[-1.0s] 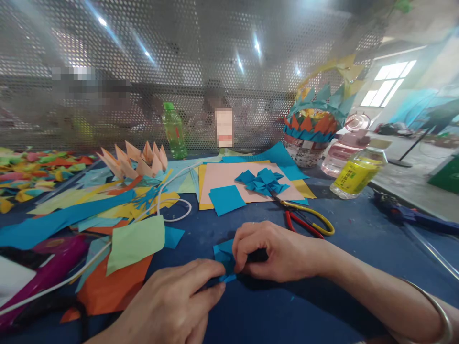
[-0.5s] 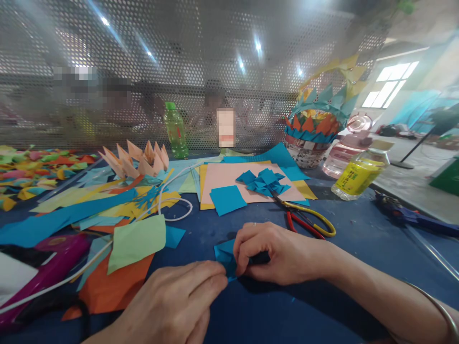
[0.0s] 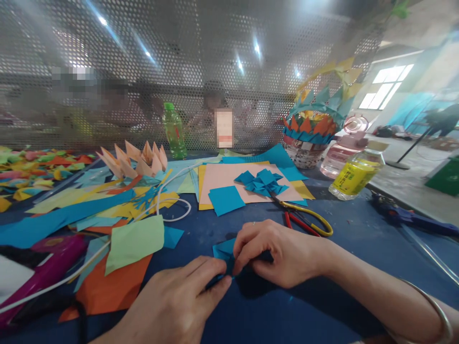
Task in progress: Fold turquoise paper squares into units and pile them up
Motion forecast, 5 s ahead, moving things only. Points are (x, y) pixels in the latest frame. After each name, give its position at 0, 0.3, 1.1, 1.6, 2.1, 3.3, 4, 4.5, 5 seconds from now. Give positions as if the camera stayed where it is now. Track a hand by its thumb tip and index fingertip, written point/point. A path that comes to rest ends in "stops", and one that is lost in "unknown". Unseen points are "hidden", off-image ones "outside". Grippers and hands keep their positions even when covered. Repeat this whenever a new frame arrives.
folded turquoise paper square: (227, 257) (227, 255) (230, 260) (230, 252) (228, 251) (232, 248) (238, 253) (238, 252) (235, 245)
left hand: (205, 286)/(232, 284) (211, 287)/(229, 288) (211, 283)/(226, 287) (196, 293)/(230, 270) (192, 291)/(228, 276) (196, 291)/(231, 271) (193, 285)/(228, 274) (193, 284)/(228, 273) (191, 288)/(230, 264)
right hand: (257, 264)/(234, 279) (254, 277)/(236, 287) (255, 248)/(233, 258) (246, 262)/(236, 267) (246, 259)/(235, 265) (260, 264)/(244, 278) (266, 241)/(241, 253) (264, 246)/(243, 255) (260, 254)/(241, 252)

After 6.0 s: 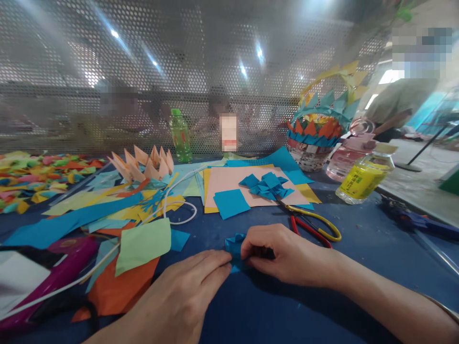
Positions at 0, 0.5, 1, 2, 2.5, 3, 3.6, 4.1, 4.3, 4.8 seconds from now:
left hand: (195, 291)/(234, 270) (198, 286)/(236, 277) (196, 285)/(235, 274) (201, 293)/(238, 274) (203, 286)/(239, 274) (197, 291)/(241, 266) (201, 279)/(239, 273) (198, 286)/(239, 275) (196, 290)/(239, 275) (202, 289)/(240, 275)
right hand: (255, 259)/(244, 263) (259, 259)/(254, 270) (262, 263)/(254, 274) (259, 275)/(249, 276) (269, 245)/(242, 249) (256, 255)/(250, 260) (259, 259)/(249, 271) (262, 262)/(251, 273) (265, 262)/(252, 275) (261, 274)/(248, 279)

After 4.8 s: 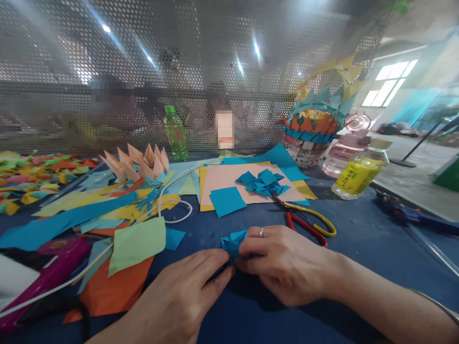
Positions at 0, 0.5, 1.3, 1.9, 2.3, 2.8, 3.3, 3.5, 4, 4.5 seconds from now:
folded turquoise paper square: (234, 246) (236, 250) (235, 252) (228, 258) (218, 249) (215, 243) (215, 245) (217, 246) (218, 247) (219, 233)
left hand: (195, 288)/(234, 272) (198, 286)/(233, 274) (203, 249)/(228, 238) (216, 249)/(225, 249) (212, 236)/(210, 246) (213, 234)/(212, 239) (214, 233)/(209, 246) (214, 233)/(211, 248) (214, 243)/(210, 253) (208, 233)/(208, 249)
right hand: (256, 271)/(243, 276) (258, 265)/(261, 270) (248, 234)/(258, 243) (243, 239)/(243, 244) (226, 239)/(224, 228) (223, 237)/(231, 243) (225, 235)/(229, 247) (226, 236)/(232, 247) (228, 238)/(230, 248) (229, 227)/(223, 237)

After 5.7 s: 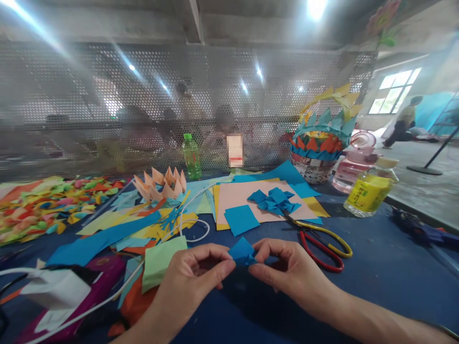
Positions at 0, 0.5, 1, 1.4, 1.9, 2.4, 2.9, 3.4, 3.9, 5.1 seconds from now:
folded turquoise paper square: (242, 253) (243, 261) (245, 264) (245, 270) (242, 273) (242, 273) (236, 263) (242, 275) (241, 266) (242, 265)
left hand: (236, 263)/(234, 266) (236, 270)/(242, 252) (239, 272)/(245, 259) (242, 278)/(246, 276) (238, 272)/(243, 275) (237, 268)/(241, 272) (234, 260)/(235, 262) (239, 273)/(243, 277) (240, 276)/(240, 270) (237, 267)/(226, 287)
right hand: (248, 270)/(260, 272) (248, 272)/(262, 276) (249, 271)/(265, 273) (247, 282)/(261, 282) (247, 278)/(246, 261) (250, 280)/(245, 260) (251, 258)/(244, 254) (245, 293)/(242, 282) (250, 269)/(253, 275) (252, 267)/(256, 275)

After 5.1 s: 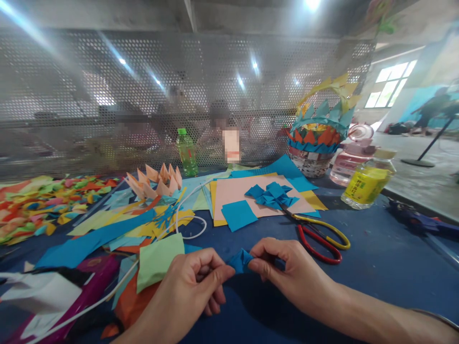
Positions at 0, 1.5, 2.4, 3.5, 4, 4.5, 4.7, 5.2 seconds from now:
folded turquoise paper square: (240, 261) (240, 280) (240, 284) (240, 271) (240, 273) (241, 274) (241, 277) (244, 274)
left hand: (234, 263)/(223, 284) (229, 276)/(235, 271) (232, 274)/(236, 285) (225, 277)/(239, 291) (226, 277)/(235, 296) (216, 297)/(239, 299) (218, 297)/(241, 289) (225, 302)/(249, 298)
right hand: (250, 263)/(254, 271) (254, 280)/(249, 274) (256, 277)/(249, 281) (256, 275)/(245, 287) (258, 279)/(245, 291) (259, 287)/(251, 296) (261, 288)/(257, 299) (262, 286)/(262, 299)

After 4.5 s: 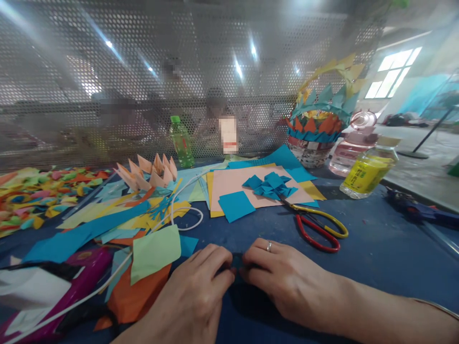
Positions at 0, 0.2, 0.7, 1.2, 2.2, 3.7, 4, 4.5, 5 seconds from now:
left hand: (212, 288)/(236, 289) (213, 288)/(238, 279) (221, 294)/(246, 288) (216, 274)/(241, 277) (224, 266)/(232, 275) (215, 284)/(241, 279) (224, 290)/(242, 286) (233, 277)/(239, 287) (208, 282)/(232, 280)
right hand: (256, 276)/(248, 285) (258, 278)/(254, 289) (259, 276)/(259, 288) (263, 270)/(257, 283) (250, 266)/(242, 274) (255, 281)/(249, 285) (256, 282)/(254, 288) (259, 283)/(259, 290) (259, 278)/(261, 288)

